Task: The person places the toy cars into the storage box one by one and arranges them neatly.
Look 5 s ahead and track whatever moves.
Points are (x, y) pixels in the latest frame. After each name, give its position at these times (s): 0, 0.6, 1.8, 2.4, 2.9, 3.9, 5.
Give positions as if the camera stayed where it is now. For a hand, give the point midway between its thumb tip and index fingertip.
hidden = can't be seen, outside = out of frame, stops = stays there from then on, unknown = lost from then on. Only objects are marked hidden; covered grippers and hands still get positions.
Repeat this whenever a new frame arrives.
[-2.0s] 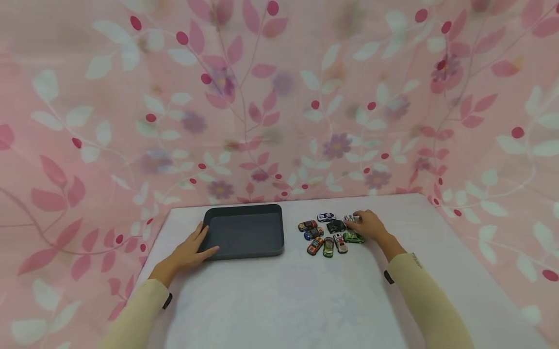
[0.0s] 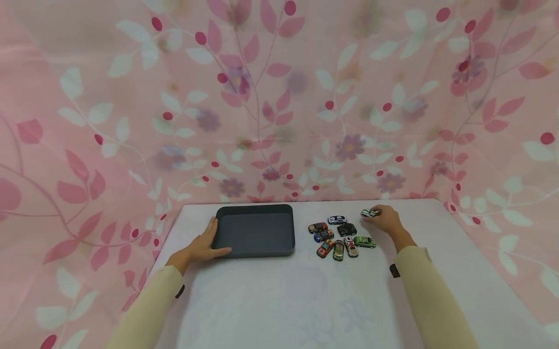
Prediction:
white and green toy car with red rear: (370, 213) (343, 202) (304, 207) (276, 214) (259, 222) (230, 239) (225, 238)
right hand: (365, 216) (339, 204) (300, 210) (271, 217) (254, 226) (228, 242) (224, 240)

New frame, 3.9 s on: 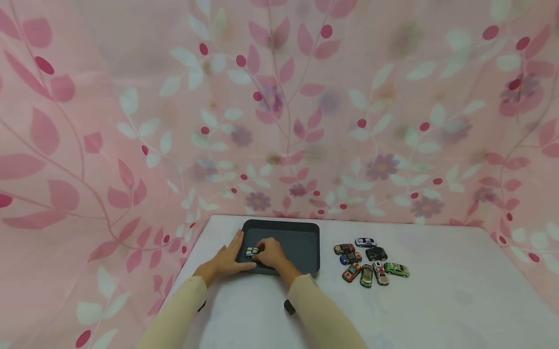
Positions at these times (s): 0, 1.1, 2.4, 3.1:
right hand: (252, 254) (248, 252) (257, 232) (285, 221)

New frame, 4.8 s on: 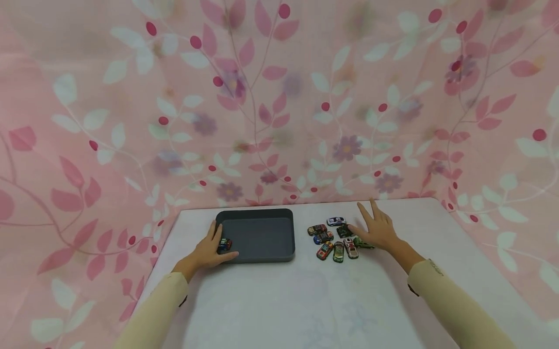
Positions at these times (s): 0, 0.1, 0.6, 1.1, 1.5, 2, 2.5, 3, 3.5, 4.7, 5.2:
bright green toy car: (362, 242) (362, 242) (362, 242) (364, 241) (366, 236) (373, 232) (374, 227) (369, 225) (358, 202) (247, 219) (232, 229)
right hand: (354, 215) (356, 218) (362, 229) (362, 241) (366, 238) (369, 233) (373, 231) (370, 229) (360, 206) (243, 221) (231, 231)

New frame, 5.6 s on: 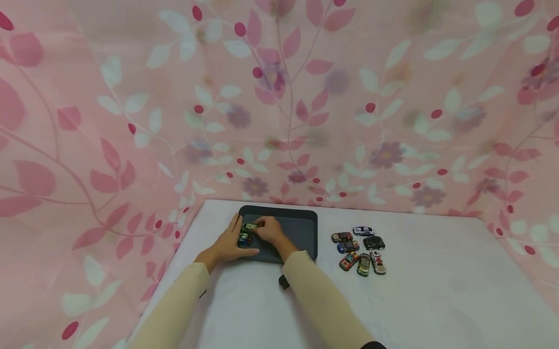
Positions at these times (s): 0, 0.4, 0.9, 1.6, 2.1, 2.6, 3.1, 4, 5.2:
right hand: (250, 227) (250, 227) (250, 226) (265, 203) unknown

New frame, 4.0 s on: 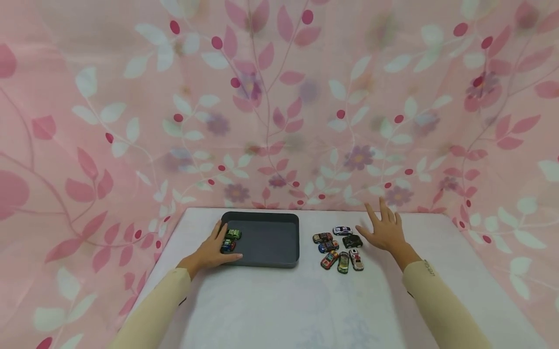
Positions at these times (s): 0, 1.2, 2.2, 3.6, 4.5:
olive yellow toy car: (343, 262) (343, 262) (344, 262) (323, 229) (255, 220)
right hand: (361, 216) (343, 247) (338, 264) (322, 231) (253, 224)

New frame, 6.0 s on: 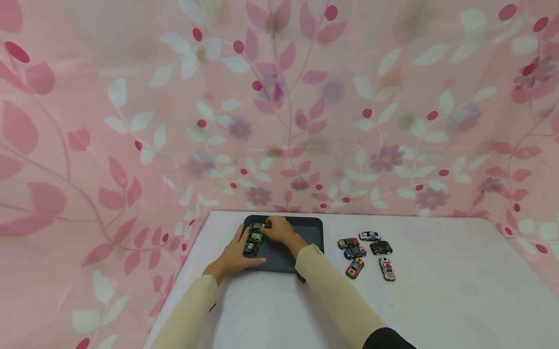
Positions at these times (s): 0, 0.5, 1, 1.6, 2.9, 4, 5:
right hand: (261, 227) (282, 216) (320, 220) (365, 224) (380, 238) (382, 249) (385, 245)

